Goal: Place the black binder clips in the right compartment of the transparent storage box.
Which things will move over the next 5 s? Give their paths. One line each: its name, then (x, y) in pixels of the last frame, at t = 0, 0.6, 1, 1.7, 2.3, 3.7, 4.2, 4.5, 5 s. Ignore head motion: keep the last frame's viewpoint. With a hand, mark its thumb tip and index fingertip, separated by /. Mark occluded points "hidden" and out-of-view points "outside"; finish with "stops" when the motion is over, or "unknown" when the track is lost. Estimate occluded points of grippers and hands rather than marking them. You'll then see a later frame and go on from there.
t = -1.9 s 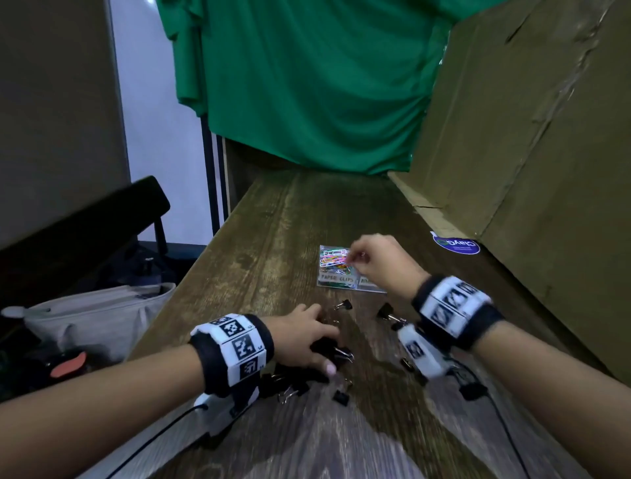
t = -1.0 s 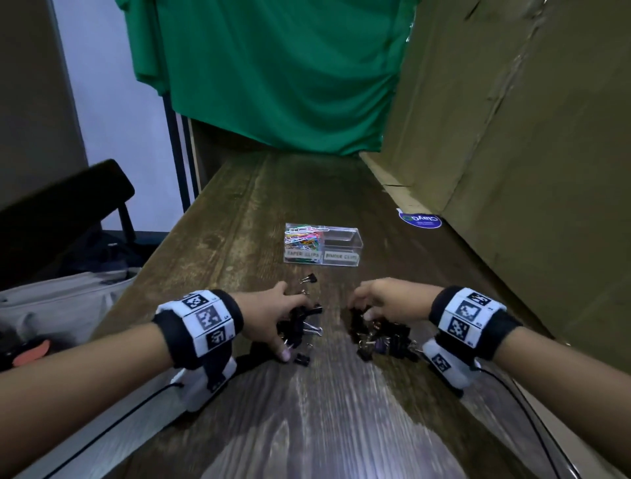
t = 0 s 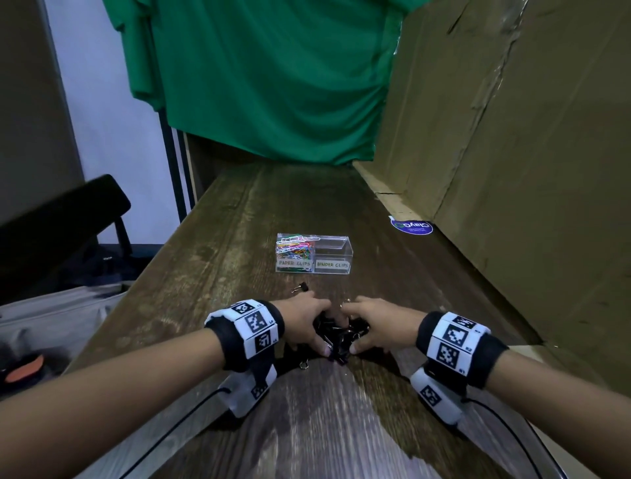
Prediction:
bunch of black binder clips: (326, 331) (317, 308) (334, 246) (334, 255) hidden hidden hidden hidden hidden
bunch of black binder clips: (354, 331) (365, 323) (379, 316) (379, 248) (330, 239) (335, 260) (335, 260) hidden hidden
bunch of black binder clips: hidden hidden (330, 328) (330, 328) (330, 328) (331, 335) (335, 336) (338, 269) (344, 242)
bunch of black binder clips: hidden hidden (304, 335) (304, 335) (304, 335) (341, 355) stops
left hand: (328, 356)/(325, 320) (309, 322)/(328, 309) (334, 260)/(339, 248) (333, 247)/(337, 234) (304, 295)/(310, 284) (331, 350)/(337, 327) (329, 338)/(345, 334) (331, 272)/(345, 270) (338, 242)/(338, 243)
right hand: (351, 352)/(346, 327) (364, 333)/(358, 325) (375, 331)/(372, 325) (372, 263)/(372, 256) (326, 245)/(325, 243) (369, 360)/(357, 335) (374, 360)/(359, 344) (384, 340)/(370, 341) (384, 354)/(363, 346)

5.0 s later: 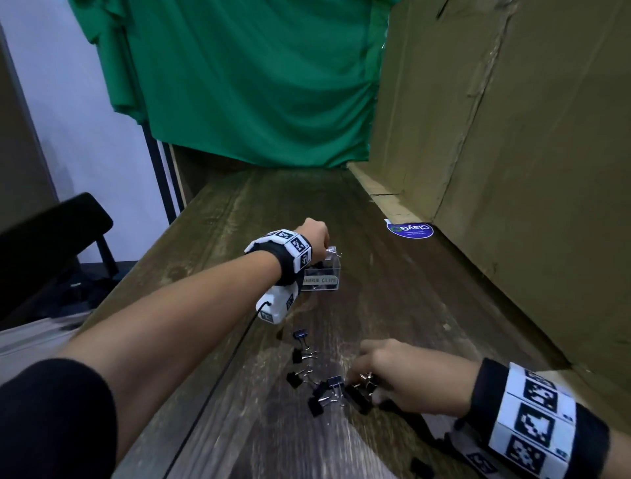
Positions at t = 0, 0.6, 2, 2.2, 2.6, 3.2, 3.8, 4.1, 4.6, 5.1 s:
bunch of black binder clips: (329, 254) (320, 268) hidden hidden hidden hidden hidden hidden hidden hidden
bunch of black binder clips: (324, 395) (324, 395) (314, 326) (317, 265) (317, 266) (317, 266) hidden hidden hidden hidden
bunch of black binder clips: (362, 392) (365, 368) (377, 373) (377, 373) (354, 381) (361, 367) (313, 246) (317, 265) stops
bunch of black binder clips: (300, 353) (300, 353) (300, 353) (300, 353) (300, 353) (302, 350) (306, 415) (304, 415) (303, 412) (303, 396)
black binder clip: (295, 379) (295, 379) (295, 379) (295, 379) (295, 379) (295, 379) (283, 430) (287, 426) hidden hidden
black binder clip: (422, 468) (422, 468) (422, 468) (422, 468) (422, 468) (422, 468) (422, 468) (422, 468) (422, 468) outside
left hand: (323, 255)/(324, 255) (295, 290)/(306, 293) (316, 345)/(318, 332) (326, 278)/(324, 270) (324, 254)/(330, 244) (303, 371)/(318, 338) (294, 432)/(317, 416) (293, 420)/(303, 410) (295, 418)/(302, 411) (294, 412)/(295, 406)
right hand: (375, 394)/(351, 384) (374, 358)/(361, 354) (385, 354)/(372, 348) (388, 375)/(375, 355) (356, 412)/(330, 368) (370, 376)/(348, 365) (318, 252)/(310, 247) (321, 259)/(309, 250) (382, 435)/(362, 401) outside

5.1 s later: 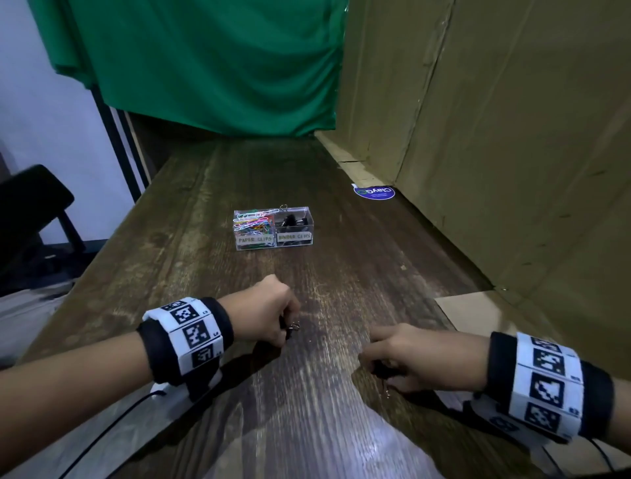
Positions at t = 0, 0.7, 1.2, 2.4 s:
bunch of black binder clips: (288, 325) (287, 204) (294, 218) (288, 222)
black binder clip: hidden (297, 278) (297, 278) (279, 207)
black binder clip: (385, 370) (377, 356) (376, 348) (295, 216)
left hand: (282, 334)/(283, 330) (294, 202)/(291, 200) (300, 208)/(302, 205) (276, 209)/(277, 206)
right hand: (388, 378)/(375, 372) (385, 364)/(370, 357) (375, 349)/(368, 350) (302, 222)/(288, 212)

